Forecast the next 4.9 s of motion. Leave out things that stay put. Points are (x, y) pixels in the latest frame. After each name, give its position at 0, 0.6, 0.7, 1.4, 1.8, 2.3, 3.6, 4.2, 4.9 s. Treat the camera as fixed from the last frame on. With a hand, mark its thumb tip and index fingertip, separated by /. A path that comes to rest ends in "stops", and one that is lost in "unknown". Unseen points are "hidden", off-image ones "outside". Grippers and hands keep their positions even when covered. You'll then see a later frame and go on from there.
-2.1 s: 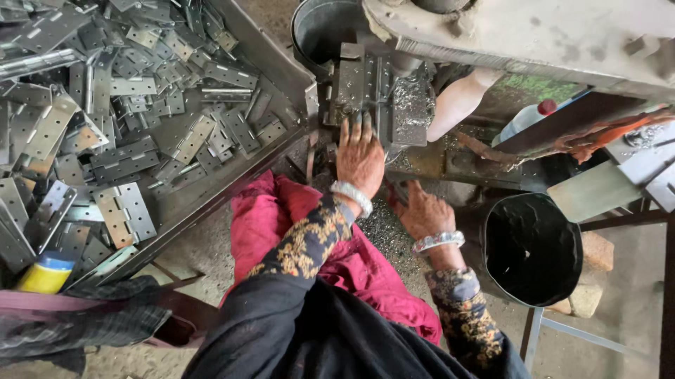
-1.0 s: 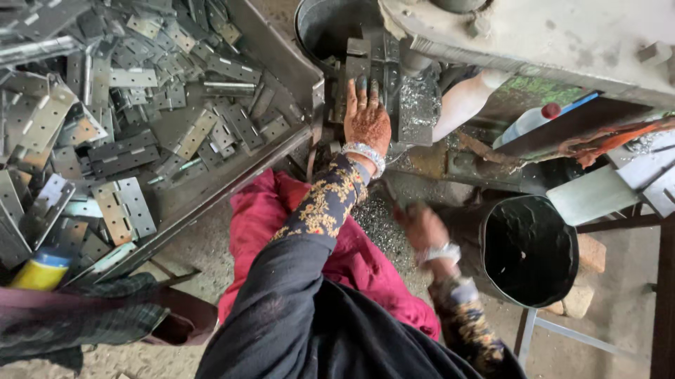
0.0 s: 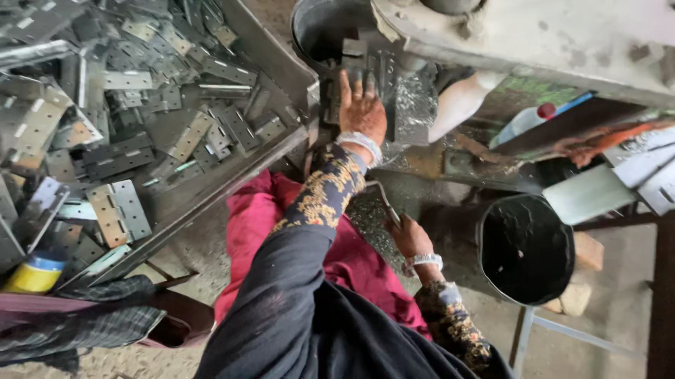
bent metal lever handle: (388, 206) (399, 195) (399, 185) (390, 201) (387, 205) (391, 191) (394, 207) (377, 190) (370, 180)
dark steel hinge: (374, 74) (380, 106) (372, 111) (375, 109) (374, 106) (378, 88) (375, 85) hidden hidden
left hand: (376, 102)/(374, 90) (395, 128)/(392, 121) (390, 133)/(383, 137) (379, 131)/(372, 120) (378, 130)/(372, 117) (379, 116)/(376, 106) (374, 114)/(370, 94) (253, 131)/(253, 119) (222, 132)/(214, 118)
right hand: (382, 224)/(395, 218) (404, 187)/(421, 178) (401, 191)/(421, 178) (394, 206)/(407, 207) (397, 212)/(402, 216) (400, 204)/(407, 213) (394, 216)/(403, 222) (385, 201)/(399, 194) (369, 196)/(384, 190)

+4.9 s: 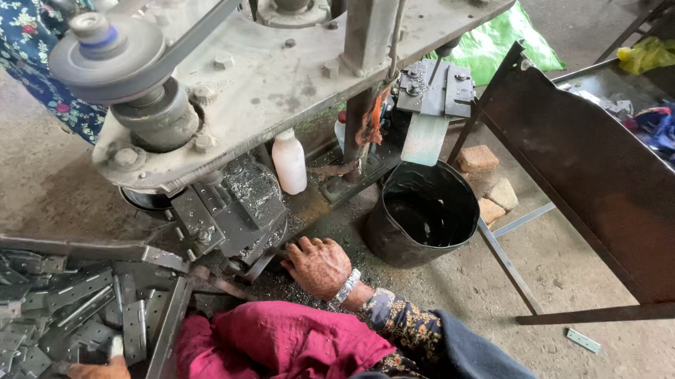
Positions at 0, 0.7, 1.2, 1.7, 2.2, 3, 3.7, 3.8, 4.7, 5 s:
bent metal lever handle: (276, 254) (278, 254) (293, 251) (293, 251) (302, 247) (321, 261) (315, 254) (316, 254) (309, 264) (285, 262)
brass-tinted steel hinge: hidden hidden outside (142, 285) (170, 234) (167, 230) (155, 224) (157, 224) (161, 221) (203, 260)
left hand: (138, 311)/(122, 304) (214, 276)/(197, 274) outside (238, 239)/(234, 232) (264, 221)/(253, 221) (252, 207)/(238, 197) (240, 204)/(230, 196) (240, 205)/(231, 196) (231, 208)/(223, 199) (236, 259)/(235, 250)
right hand: (285, 266)/(294, 250) (291, 268)/(299, 251) (300, 261)/(306, 242) (306, 260)/(310, 241) (307, 261)/(319, 239) (323, 271)/(339, 266) (322, 265)/(337, 258) (321, 265)/(334, 258) (319, 283)/(333, 274) (286, 261)/(299, 251)

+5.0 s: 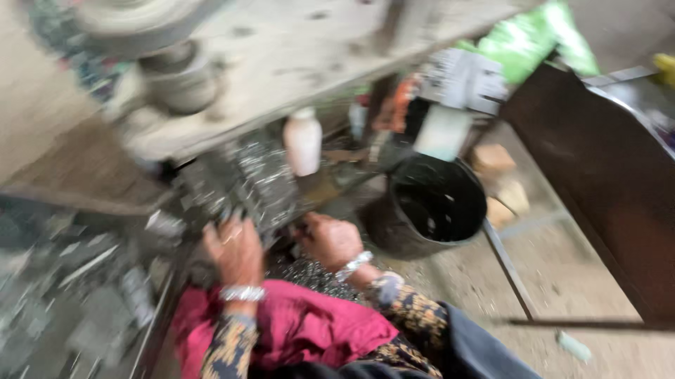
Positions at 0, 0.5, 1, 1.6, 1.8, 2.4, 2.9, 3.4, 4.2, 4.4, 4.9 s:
bent metal lever handle: (295, 232) (289, 238) (292, 238) (292, 238) (290, 236) (292, 236) (291, 238) (307, 236) (317, 239) (314, 233) (322, 241)
brass-tinted steel hinge: (230, 205) (228, 192) (233, 200) (240, 201) (243, 203) (240, 195) (235, 198) (243, 181) (237, 173) (238, 168) (234, 156)
left hand: (248, 225)/(248, 216) (246, 209)/(233, 197) (250, 214)/(234, 202) (250, 226)/(248, 197) (256, 223)/(251, 198) (273, 214)/(243, 192) (260, 209)/(238, 202) (264, 199)/(242, 189) (265, 192)/(245, 184) (261, 187)/(250, 181) (250, 177)/(243, 171)
right hand: (297, 232)/(310, 223) (296, 253)/(308, 238) (296, 253)/(311, 237) (298, 254)/(312, 237) (299, 255)/(312, 238) (299, 253)/(314, 236) (298, 251)/(313, 232) (311, 248)/(321, 232) (323, 251)/(334, 243) stops

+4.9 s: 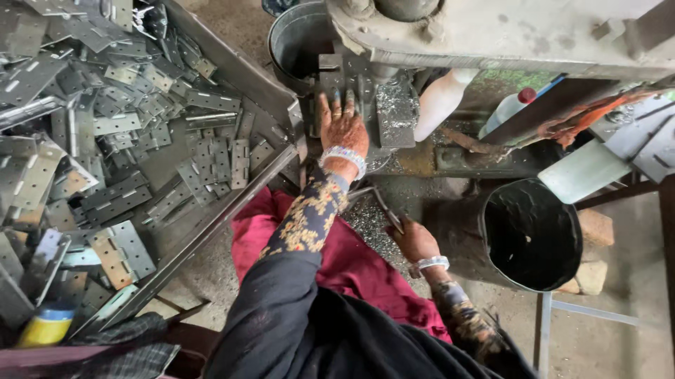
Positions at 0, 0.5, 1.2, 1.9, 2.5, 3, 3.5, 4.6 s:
bent metal lever handle: (388, 213) (394, 214) (375, 208) (367, 180) (372, 197) (372, 201) (379, 209) (376, 207)
grey steel hinge: (213, 101) (213, 101) (183, 119) (194, 119) (198, 126) (302, 140) (353, 145) (347, 110)
left hand: (361, 120)/(354, 111) (359, 112)/(354, 96) (207, 134)/(203, 105) (251, 112)/(240, 102) (191, 140)/(173, 130) (288, 166)/(301, 147) (365, 172)/(344, 150) (355, 141)/(345, 123)
right hand: (386, 222)/(397, 217) (390, 229)/(402, 224) (391, 201)/(403, 188) (370, 194)/(385, 182) (370, 206)/(383, 192) (377, 211)/(391, 199) (378, 220)/(394, 205) (382, 219)/(396, 230)

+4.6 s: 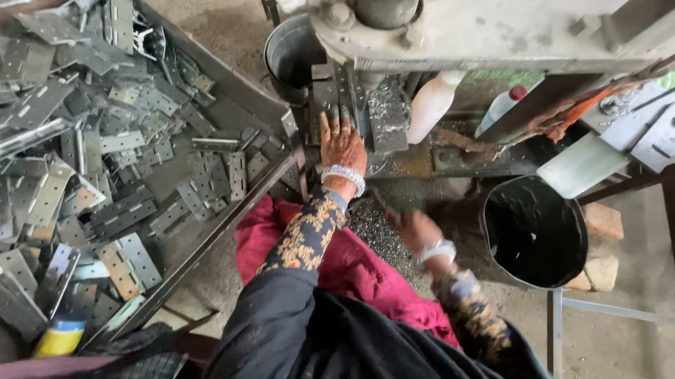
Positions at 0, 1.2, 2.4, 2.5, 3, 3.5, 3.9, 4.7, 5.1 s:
bent metal lever handle: (384, 205) (386, 202) (389, 213) (386, 209) (387, 199) (386, 207) (381, 213) (344, 211) (384, 206)
grey steel hinge: (352, 111) (353, 137) (359, 126) (358, 129) (358, 114) (352, 103) (348, 100) hidden hidden
folded steel hinge: (237, 175) (237, 175) (237, 175) (237, 175) (237, 175) (237, 175) (237, 175) (222, 163) (309, 177)
left hand: (361, 140)/(351, 123) (351, 162)/(350, 146) (368, 148)/(355, 133) (366, 151)/(358, 140) (362, 139)/(356, 125) (356, 129)/(353, 121) (356, 123)/(353, 109) (250, 167)/(248, 150) (314, 176)/(302, 169)
right hand: (391, 217)/(405, 227) (397, 203)/(412, 181) (392, 229)/(407, 232) (398, 224)/(410, 226) (400, 212)/(412, 218) (397, 212)/(411, 217) (401, 218)/(413, 216) (380, 196)/(391, 179) (324, 201)/(330, 171)

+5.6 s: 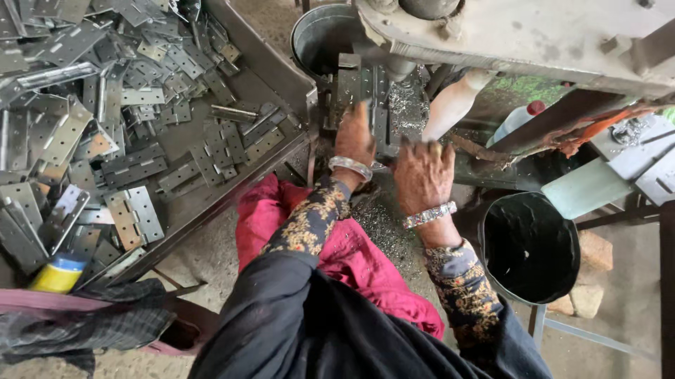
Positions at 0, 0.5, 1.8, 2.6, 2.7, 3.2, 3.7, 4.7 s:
bent metal lever handle: (394, 173) (393, 179) (389, 189) (396, 178) (395, 179) (388, 195) (390, 192) (380, 194)
folded steel hinge: (371, 111) (371, 79) (367, 76) (369, 101) (366, 105) (369, 107) (369, 96) hidden
left hand: (364, 130)/(366, 103) (374, 127)/(368, 121) (366, 107)/(363, 104) (381, 126)/(375, 128) (376, 132)/(371, 135) (373, 127)/(364, 113) (370, 124)/(368, 117) (310, 143)/(306, 129)
right hand: (401, 168)/(407, 148) (403, 204)/(418, 203) (395, 209)/(411, 210) (407, 194)/(410, 178) (407, 195)/(410, 184) (391, 219)/(406, 217) (394, 215)/(408, 214) (400, 210)/(414, 211)

